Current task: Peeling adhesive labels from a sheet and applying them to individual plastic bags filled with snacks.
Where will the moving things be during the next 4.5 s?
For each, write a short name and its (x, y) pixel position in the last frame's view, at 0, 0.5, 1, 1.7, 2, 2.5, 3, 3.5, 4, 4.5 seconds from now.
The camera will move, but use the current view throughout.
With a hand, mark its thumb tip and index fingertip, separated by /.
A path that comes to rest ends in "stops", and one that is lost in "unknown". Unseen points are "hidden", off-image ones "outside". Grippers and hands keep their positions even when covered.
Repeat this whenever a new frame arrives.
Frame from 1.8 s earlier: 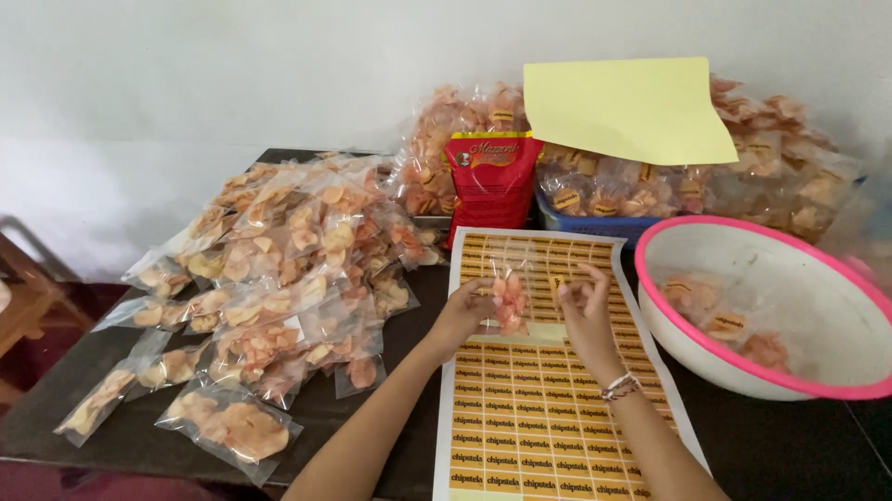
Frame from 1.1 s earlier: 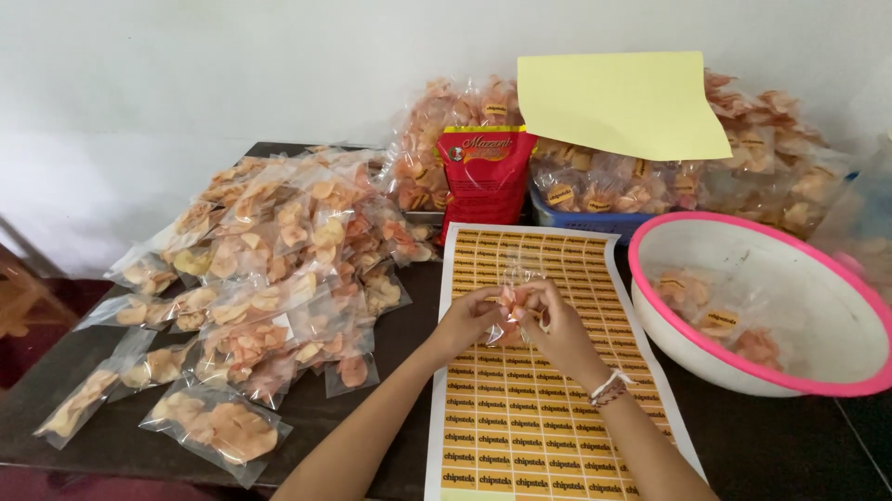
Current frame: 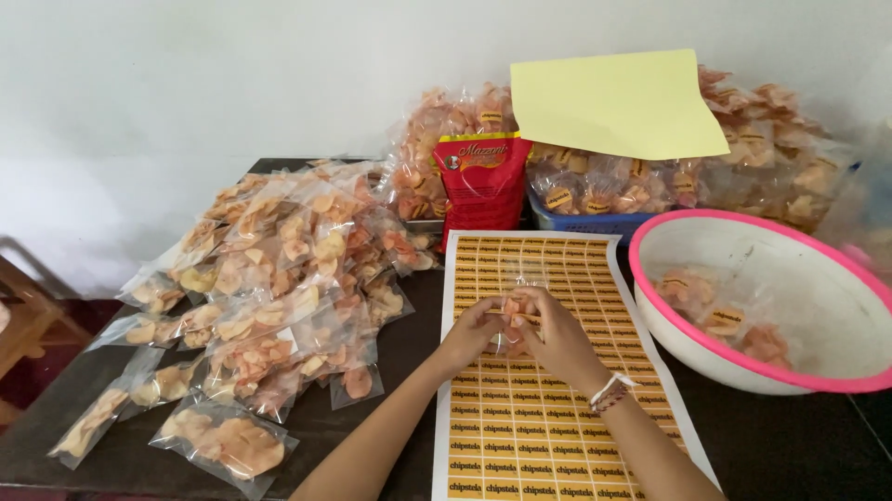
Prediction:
right hand: (517, 321)/(516, 293) (520, 319)/(518, 293) (519, 320)/(519, 292) (519, 321)/(520, 294) (518, 320)/(520, 292) (519, 322)/(519, 294) (518, 322)/(518, 293) (519, 320)/(521, 291) (517, 316)/(528, 285) (513, 314)/(534, 283)

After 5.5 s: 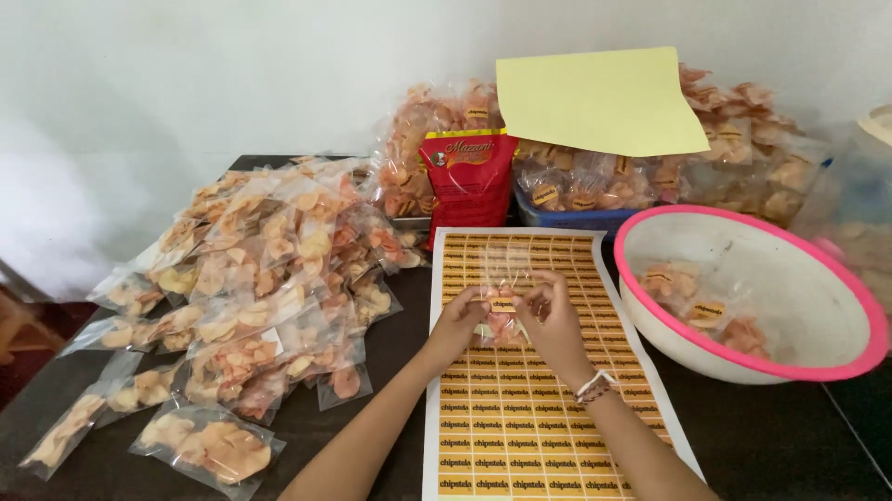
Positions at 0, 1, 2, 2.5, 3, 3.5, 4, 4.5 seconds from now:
right hand: (514, 300)/(530, 276) (519, 296)/(540, 272) (493, 311)/(512, 289) (507, 306)/(509, 302) (512, 303)/(510, 299) (511, 303)/(498, 299) (519, 304)/(502, 302) (512, 305)/(506, 300)

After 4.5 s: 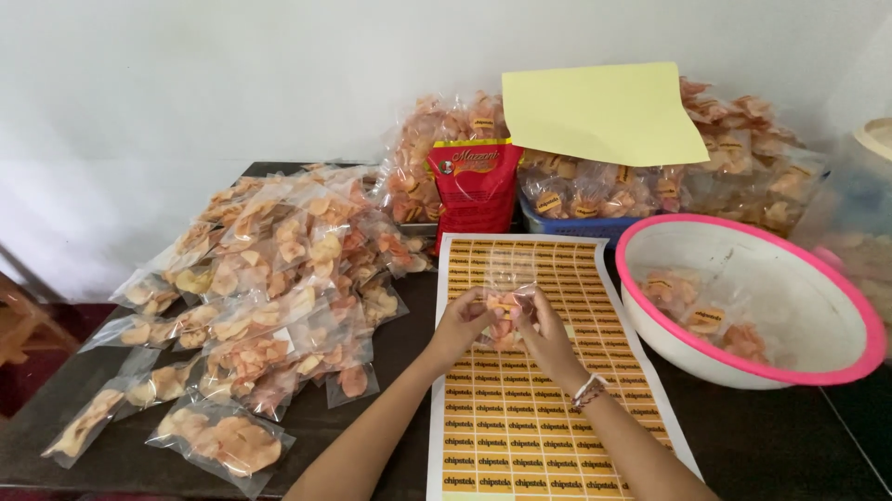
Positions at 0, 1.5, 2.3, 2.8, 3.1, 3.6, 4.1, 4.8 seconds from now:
small clear bag of pink chips: (506, 305) (501, 299) (511, 308) (506, 316) (500, 334) (500, 326) (510, 324) (538, 273)
yellow chipstela sticker: (503, 306) (503, 301) (509, 313) (510, 316) (503, 331) (499, 324) (513, 324) (532, 273)
left hand: (504, 313)/(505, 296) (496, 310)/(497, 290) (499, 317)/(507, 297) (507, 319)/(504, 286) (500, 304)/(501, 280) (490, 298)/(495, 290) (507, 320)/(502, 287) (474, 294)/(470, 275)
right hand: (515, 308)/(509, 303) (510, 308)/(509, 296) (519, 304)/(536, 262) (522, 301)/(516, 296) (518, 306)/(509, 309) (519, 303)/(515, 307) (526, 296)/(519, 305) (561, 280)/(556, 280)

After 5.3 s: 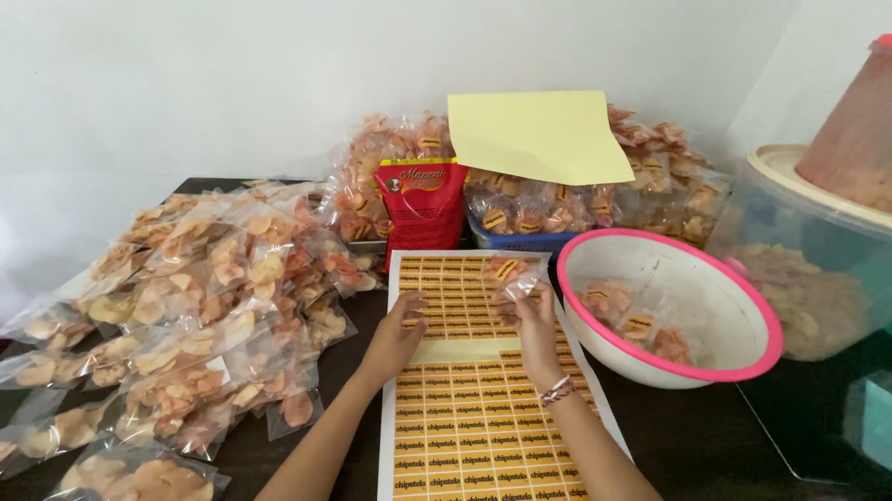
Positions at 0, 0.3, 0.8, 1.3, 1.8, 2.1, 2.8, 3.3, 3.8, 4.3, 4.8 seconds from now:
small clear bag of pink chips: (510, 274) (462, 313) (564, 269) (625, 306) stops
yellow chipstela sticker: (507, 270) (460, 313) (563, 257) hidden hidden hidden hidden hidden hidden hidden hidden
left hand: (426, 319)/(424, 295) (425, 325)/(427, 298) (430, 330)/(434, 305) (435, 332)/(442, 308) (439, 347)/(453, 333) (441, 353)/(452, 340) stops
right hand: (519, 291)/(522, 285) (492, 305)/(483, 306) (561, 287)/(570, 280) (587, 284)/(631, 272) (530, 329)/(516, 324) (517, 347)/(507, 347) (512, 352)/(506, 348) (510, 351)/(503, 347) (511, 353)/(506, 349) (513, 354)/(503, 348) (512, 348)/(510, 352)

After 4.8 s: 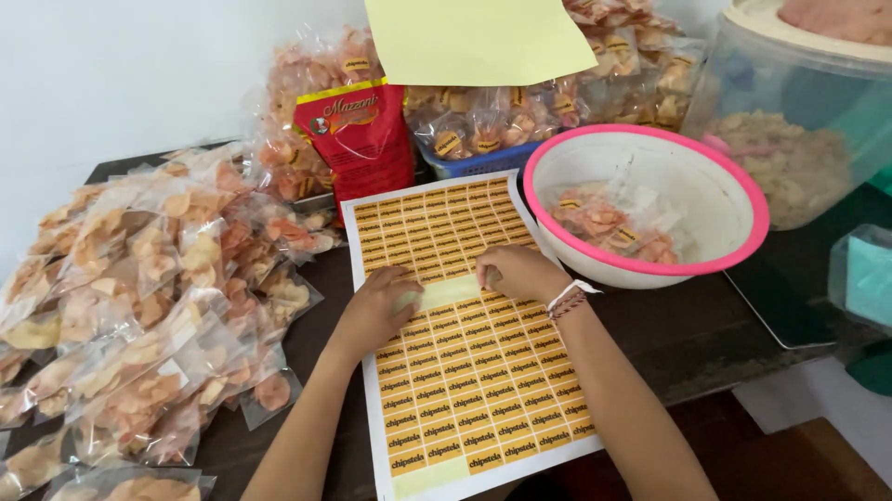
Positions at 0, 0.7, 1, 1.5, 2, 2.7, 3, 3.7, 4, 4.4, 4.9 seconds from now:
small clear bag of pink chips: (290, 232) (290, 232) (290, 232) (290, 232) (290, 232) (290, 232) (290, 257) (362, 239) (393, 257) (402, 257) (410, 271)
yellow chipstela sticker: (489, 281) (487, 276) (486, 272) (479, 269) (454, 263) (441, 264) (440, 266) (440, 264) (439, 259) (443, 248) (421, 271)
left hand: (416, 308)/(425, 292) (416, 308)/(423, 292) (414, 307)/(423, 290) (413, 305)/(421, 289) (368, 275)/(369, 258) (325, 270)/(307, 242) (297, 262)/(284, 244) (370, 261)/(345, 229) (397, 268)/(379, 236) (400, 273)/(382, 242) (411, 281)/(404, 248)
right hand: (488, 284)/(487, 288) (488, 275)/(483, 276) (486, 272)/(482, 271) (479, 267)/(472, 263) (460, 265)/(453, 253) (455, 273)/(442, 251) (454, 273)/(440, 254) (452, 270)/(443, 244) (447, 265)/(453, 230) (451, 255)/(458, 227) (430, 279)/(432, 234)

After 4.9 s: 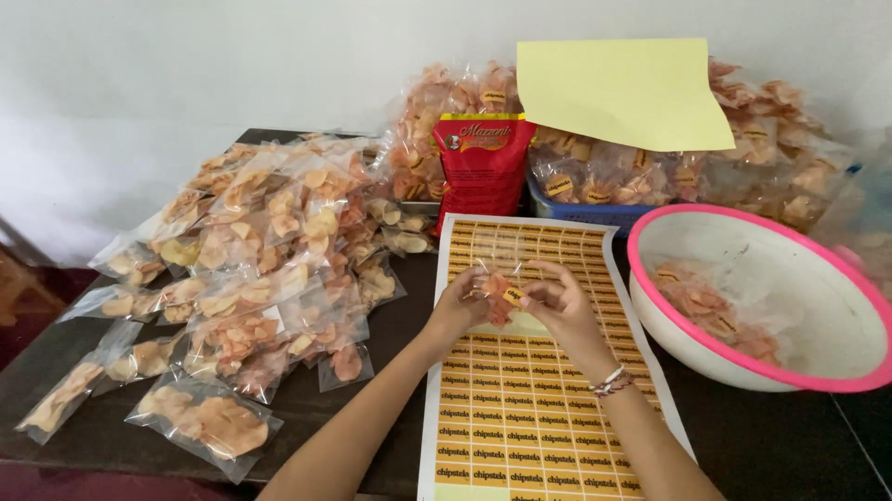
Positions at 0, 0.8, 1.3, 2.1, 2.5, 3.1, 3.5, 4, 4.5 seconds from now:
left hand: (495, 302)/(497, 270) (500, 294)/(506, 278) (501, 289)/(517, 279) (501, 293)/(520, 280) (501, 295)/(519, 282) (500, 297)/(517, 282) (499, 296)/(513, 284) stops
right hand: (518, 305)/(529, 264) (512, 310)/(516, 277) (507, 310)/(524, 264) (512, 306)/(528, 265) (510, 307)/(526, 266) (511, 308)/(528, 266) (509, 309)/(523, 267) stops

